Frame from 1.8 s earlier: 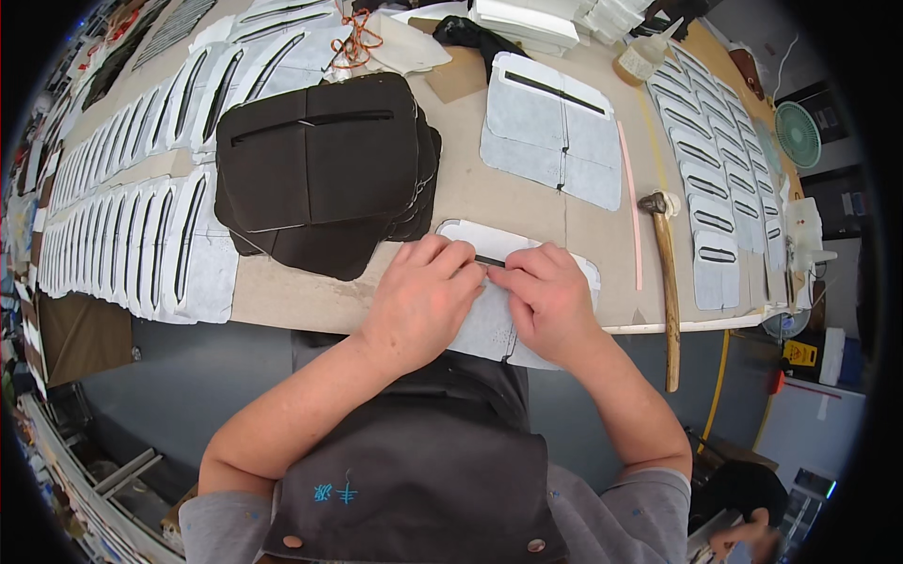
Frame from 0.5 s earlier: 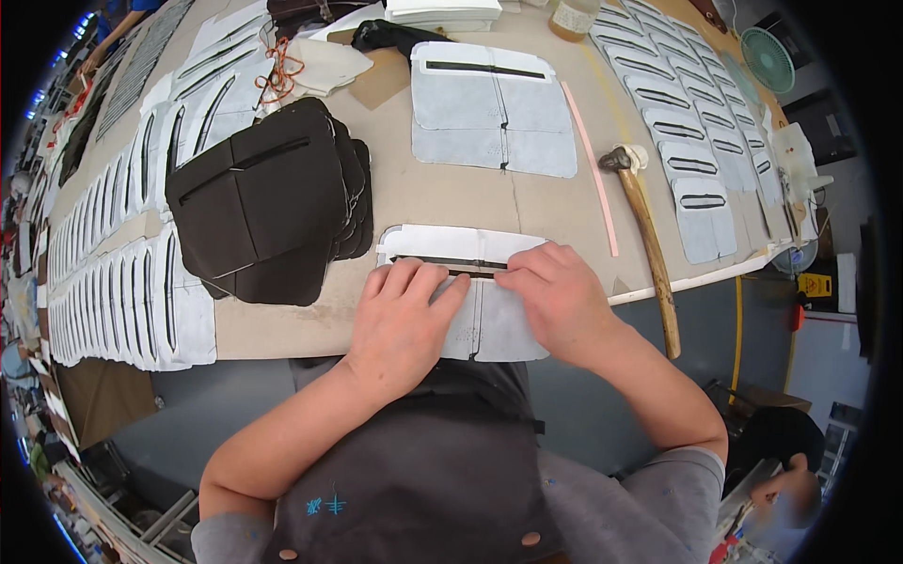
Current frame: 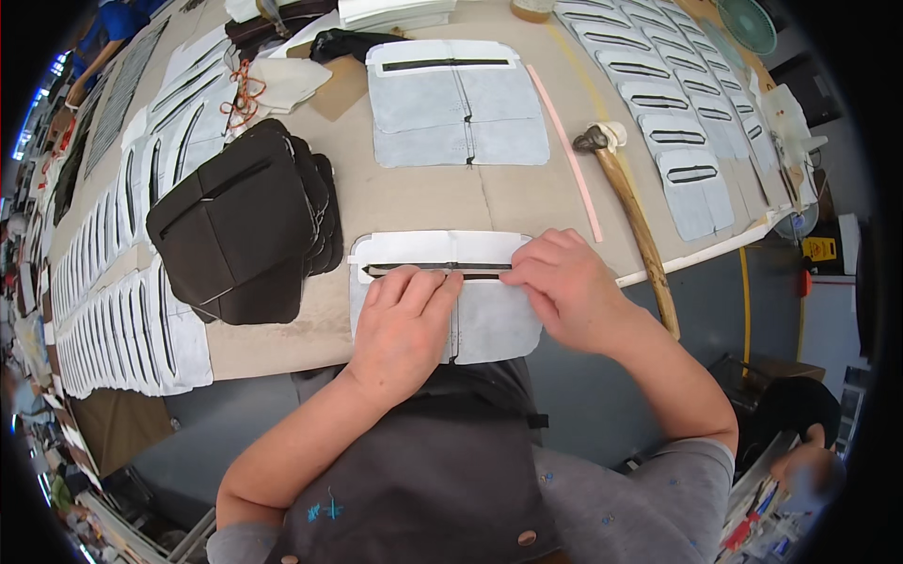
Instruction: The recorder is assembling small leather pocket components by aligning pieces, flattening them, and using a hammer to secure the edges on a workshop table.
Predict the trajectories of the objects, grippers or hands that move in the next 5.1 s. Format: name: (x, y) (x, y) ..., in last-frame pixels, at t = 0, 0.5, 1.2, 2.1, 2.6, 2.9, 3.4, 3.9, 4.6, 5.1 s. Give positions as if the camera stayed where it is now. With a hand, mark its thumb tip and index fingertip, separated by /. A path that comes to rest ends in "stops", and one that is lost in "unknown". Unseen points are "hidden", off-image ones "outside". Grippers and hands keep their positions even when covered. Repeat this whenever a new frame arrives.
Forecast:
light gray leather pocket panel with slot: (451, 296) (449, 296) (451, 295) (452, 294) (450, 293) (455, 294) (450, 290) (434, 288) (442, 292) (430, 178)
left hand: (440, 304)/(458, 277) (476, 305)/(493, 273) (468, 326)/(482, 304) (448, 319)/(475, 285) (445, 319)/(470, 286) (440, 321)/(451, 292) (418, 316)/(410, 278) (396, 311)/(383, 291) (395, 307)/(391, 290) (389, 287)/(392, 262)
right hand: (535, 283)/(513, 278) (533, 285)/(510, 270) (551, 291)/(531, 276) (514, 290)/(491, 260) (515, 285)/(492, 270) (511, 286)/(489, 271) (500, 297)/(468, 288) (419, 288)/(388, 274) (422, 235)/(418, 202) (513, 216)/(514, 217)

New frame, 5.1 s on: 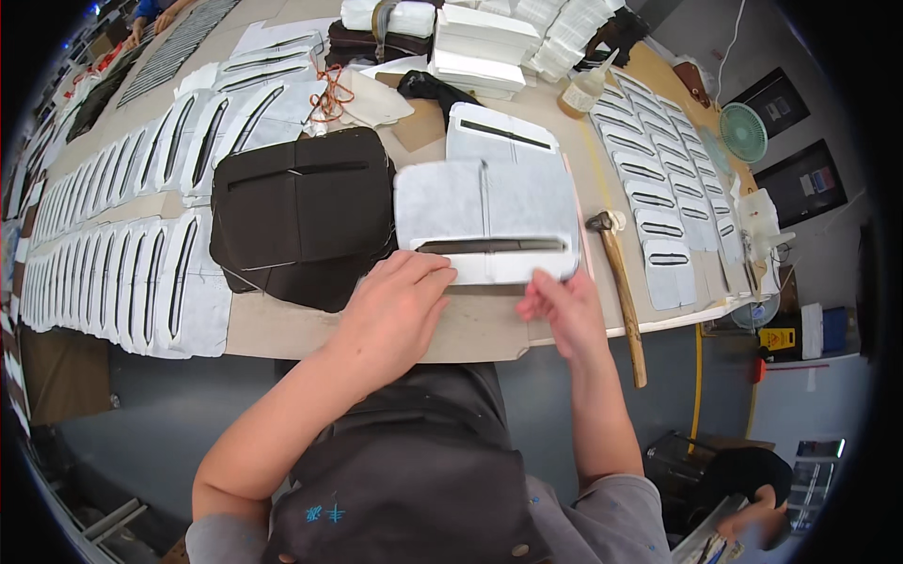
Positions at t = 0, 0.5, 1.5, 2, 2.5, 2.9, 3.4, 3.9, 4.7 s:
light gray leather pocket panel with slot: (487, 221) (483, 254) (481, 256) (480, 258) (481, 263) (480, 263) (482, 263) (481, 264) (480, 271)
left hand: (440, 300)/(450, 279) (429, 300)/(428, 265) (428, 296)/(426, 278) (428, 295)/(441, 279) (456, 305)/(462, 283) (463, 308)/(466, 294) (466, 310)/(474, 290) (455, 319)/(475, 297) (492, 327)/(516, 307)
right hand: (537, 266)/(535, 268) (464, 297)/(473, 277) (459, 288)/(452, 277) (474, 290)/(463, 283) (486, 303)/(486, 291) (495, 303)/(486, 295) (503, 309)/(491, 297) (518, 324)/(500, 300) (536, 325)/(530, 299)

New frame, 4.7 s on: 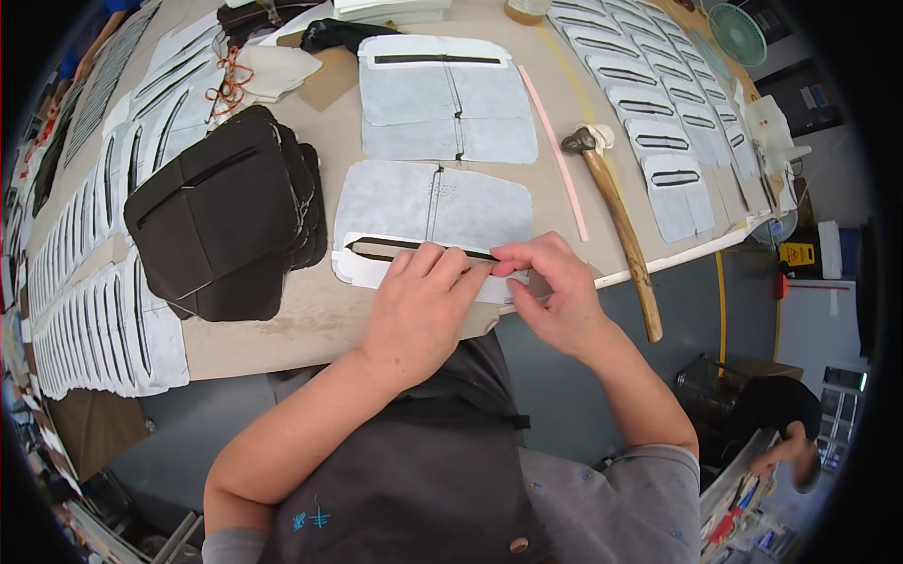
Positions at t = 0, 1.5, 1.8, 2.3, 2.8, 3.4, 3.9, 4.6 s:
left hand: (459, 295)/(485, 267) (382, 291)/(363, 245) (384, 291)/(376, 260) (402, 291)/(401, 259) (419, 298)/(427, 272) (417, 300)/(430, 264) (419, 293)/(422, 277) (414, 286)/(412, 280)
right hand: (517, 283)/(500, 255) (416, 271)/(370, 245) (422, 271)/(388, 239) (470, 284)/(460, 243) (460, 293)/(434, 273) (470, 290)/(452, 270) (586, 220)/(598, 195) (620, 199)/(600, 198)

